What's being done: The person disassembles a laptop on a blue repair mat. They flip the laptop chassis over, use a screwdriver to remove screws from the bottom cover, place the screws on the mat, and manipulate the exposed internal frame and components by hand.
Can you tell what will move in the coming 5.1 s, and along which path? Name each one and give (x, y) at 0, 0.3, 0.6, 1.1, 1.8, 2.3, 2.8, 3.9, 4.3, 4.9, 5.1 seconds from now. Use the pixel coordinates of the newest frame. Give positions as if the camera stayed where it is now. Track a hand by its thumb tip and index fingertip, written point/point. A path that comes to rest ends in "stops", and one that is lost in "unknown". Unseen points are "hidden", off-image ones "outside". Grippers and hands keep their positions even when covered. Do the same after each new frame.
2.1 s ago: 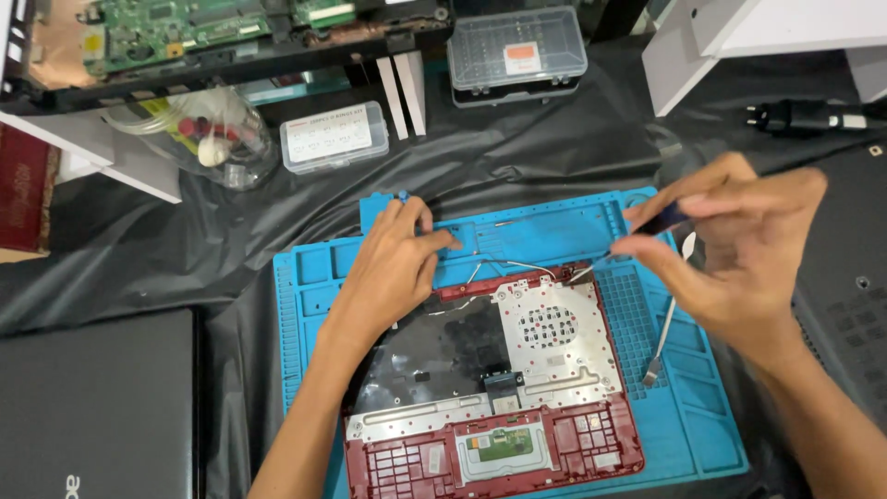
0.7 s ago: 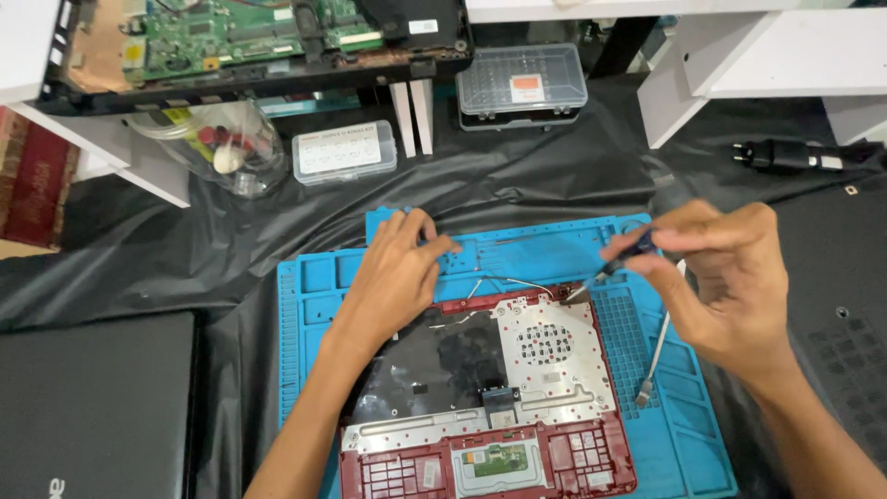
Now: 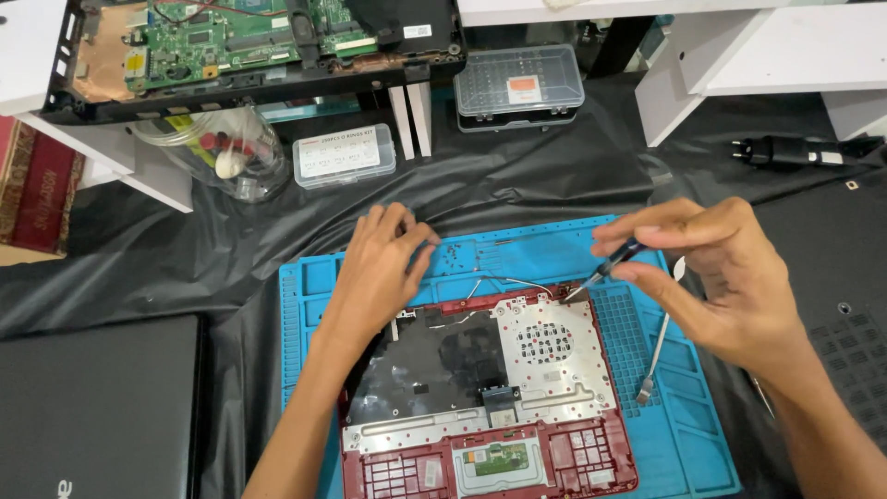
black precision screwdriver with blue cap: (614, 261) (611, 257) (611, 256) (609, 257) (612, 256) (731, 260) (733, 270) (658, 236) (644, 233) (651, 234) (656, 235)
left hand: (427, 251)/(432, 240) (438, 261)/(438, 250) (435, 263)/(438, 249) (430, 260)/(433, 250) (467, 264)/(459, 257) (507, 293)/(503, 277) (509, 293)/(503, 277) (497, 281)/(476, 262) (494, 274)/(486, 269) stops
right hand: (631, 277)/(665, 236) (631, 273)/(650, 234) (630, 271)/(648, 233) (630, 271)/(650, 233) (617, 287)/(630, 234) (740, 254)/(879, 222) (731, 259)/(879, 230) (660, 252)/(711, 195) (656, 242)/(698, 196) (666, 240)/(707, 195) (656, 244)/(704, 196)

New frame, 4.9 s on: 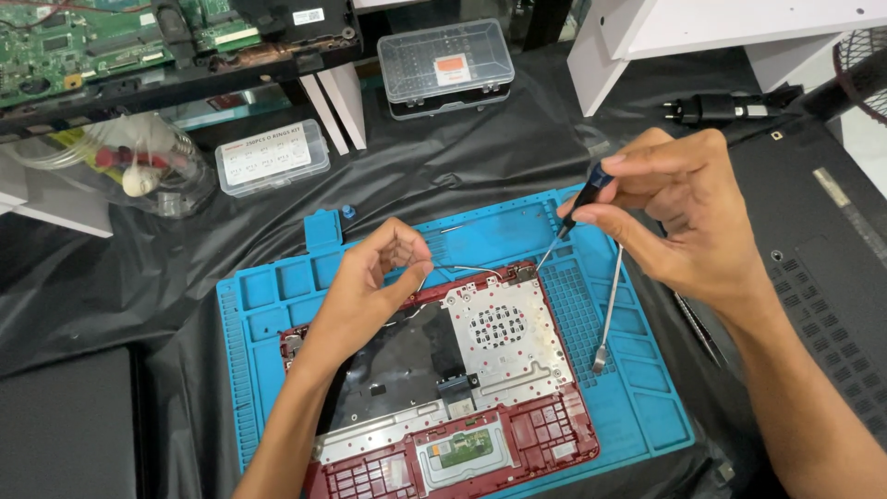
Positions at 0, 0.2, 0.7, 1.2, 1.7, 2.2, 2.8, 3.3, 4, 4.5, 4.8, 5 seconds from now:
black precision screwdriver with blue cap: (577, 209) (581, 211) (590, 220) (577, 221) (571, 222) (567, 220) (561, 219) (553, 151) (512, 196) stops
left hand: (433, 267)/(424, 263) (431, 267)/(424, 263) (432, 267)/(423, 264) (432, 270)/(426, 267) (428, 279)/(423, 262) (424, 285)/(422, 260) (420, 292)/(408, 264) (414, 278)/(403, 265) (371, 246)/(362, 227) (344, 246)/(351, 242) (336, 230)/(348, 237) (343, 227)/(355, 234)
right hand: (593, 214)/(623, 165) (583, 219)/(620, 166) (595, 219)/(632, 180) (590, 226)/(622, 186) (583, 223)/(624, 178) (586, 219)/(626, 180) (580, 222)/(600, 183) (597, 157)/(586, 109) (546, 199)/(512, 180) (560, 174)/(541, 155) (576, 149)/(554, 151) (582, 145)/(592, 128)

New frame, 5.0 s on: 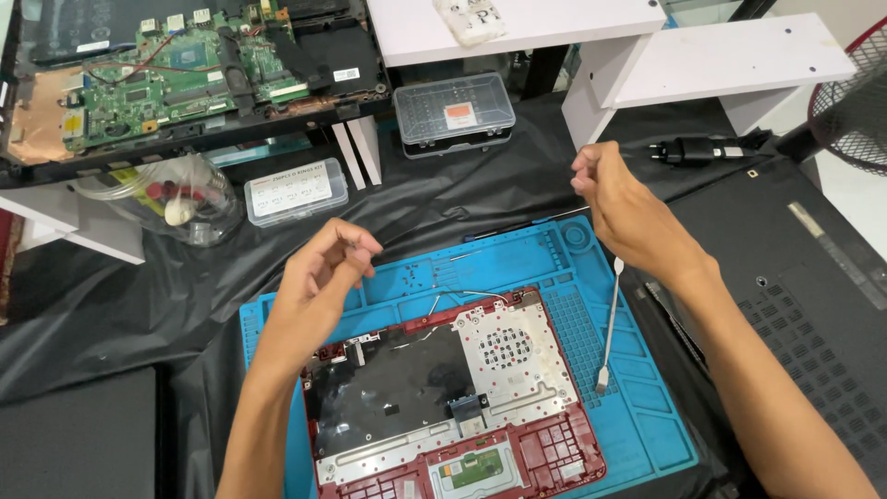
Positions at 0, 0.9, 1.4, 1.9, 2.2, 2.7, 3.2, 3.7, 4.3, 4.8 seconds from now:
thin white and black antenna wires: (471, 292) (474, 294) (476, 292) (479, 298) (478, 294) (481, 294) (478, 301) (442, 302) (450, 286) (473, 317)
left hand: (365, 251)/(374, 257) (450, 300)/(442, 292) (438, 305)/(455, 286) (458, 310)/(453, 300) (442, 304)/(452, 293) (437, 315)/(459, 294) (449, 303)/(458, 286) (412, 330)/(408, 325) (405, 328)/(404, 327) (455, 305)/(444, 302)
right hand: (576, 182)/(584, 167) (513, 291)/(509, 290) (514, 295)/(507, 296) (508, 295)/(505, 290) (506, 297)/(503, 289) (523, 297)/(514, 293) (511, 308)/(504, 301) (457, 318)/(467, 304) (475, 274)/(486, 271) (475, 317)/(469, 310)

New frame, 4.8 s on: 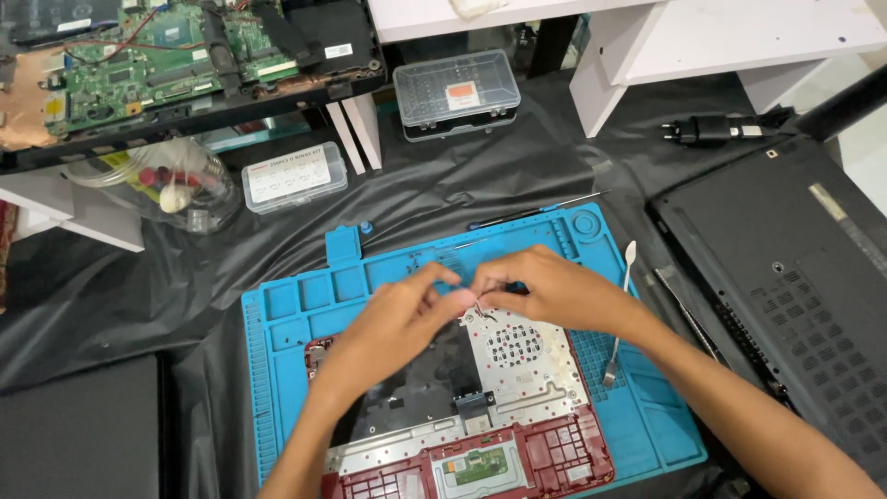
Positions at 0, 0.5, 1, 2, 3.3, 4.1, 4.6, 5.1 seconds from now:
thin white and black antenna wires: (478, 305) (494, 292) stops
left hand: (460, 292)/(449, 289) (479, 307)/(471, 291) (472, 303)/(467, 301) (478, 292)/(470, 288) (484, 298)/(474, 298) stops
right hand: (481, 305)/(474, 297) (527, 282)/(525, 276) (520, 295)/(521, 269) (516, 296)/(521, 268) (516, 299)/(515, 272) stops

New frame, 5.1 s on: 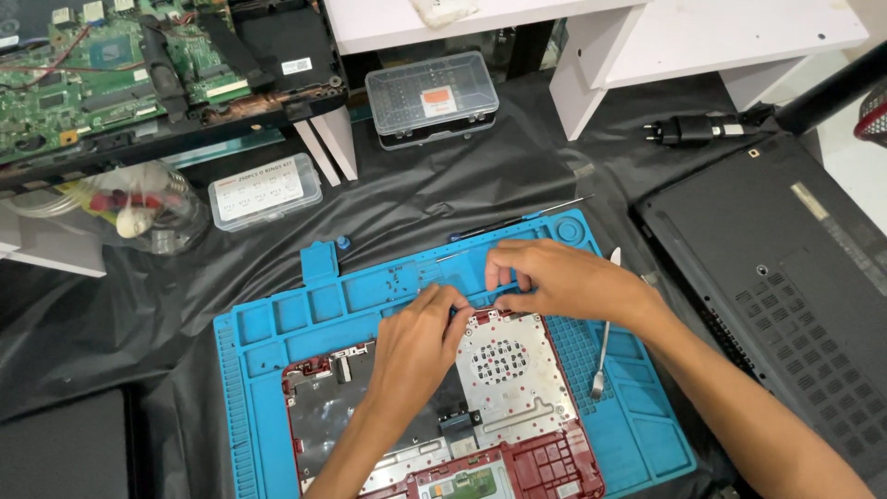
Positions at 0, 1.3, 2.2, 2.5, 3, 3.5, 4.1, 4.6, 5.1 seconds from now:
thin white and black antenna wires: (481, 309) (456, 311) (454, 316) (452, 315) (443, 317) stops
left hand: (469, 310)/(457, 310) (445, 319)/(442, 311) (433, 328)/(445, 320) (433, 331)/(446, 319) (430, 329)/(445, 308) (437, 331)/(442, 316) stops
right hand: (497, 312)/(498, 285) (492, 314)/(467, 308) (472, 316)/(473, 296) (463, 315)/(471, 296) (465, 306)/(456, 292) (513, 255)/(498, 230) (820, 80)/outside (842, 70)/outside (830, 73)/outside

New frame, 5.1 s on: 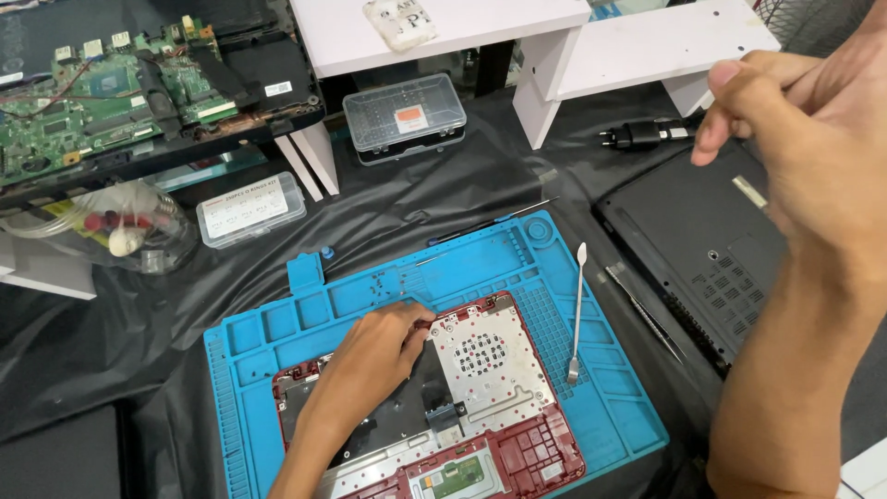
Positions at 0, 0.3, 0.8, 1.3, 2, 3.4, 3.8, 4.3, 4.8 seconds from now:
thin white and black antenna wires: (428, 323) (426, 324) (423, 327) (419, 348) (421, 345) (430, 347) (430, 347) (429, 346) (422, 346)
left hand: (424, 333)/(427, 317) (426, 333)/(426, 317) (425, 329)/(423, 315) (422, 335)/(419, 321) (397, 342)/(413, 324) (404, 335)/(419, 326) (416, 334)/(414, 328) (418, 329)/(410, 329) (414, 329)/(406, 327)
right hand: (735, 80)/outside (729, 79)/outside (757, 51)/outside (737, 61)/outside (720, 57)/outside (697, 65)/outside (697, 69)/(745, 1) (688, 67)/(726, 2) (681, 71)/outside

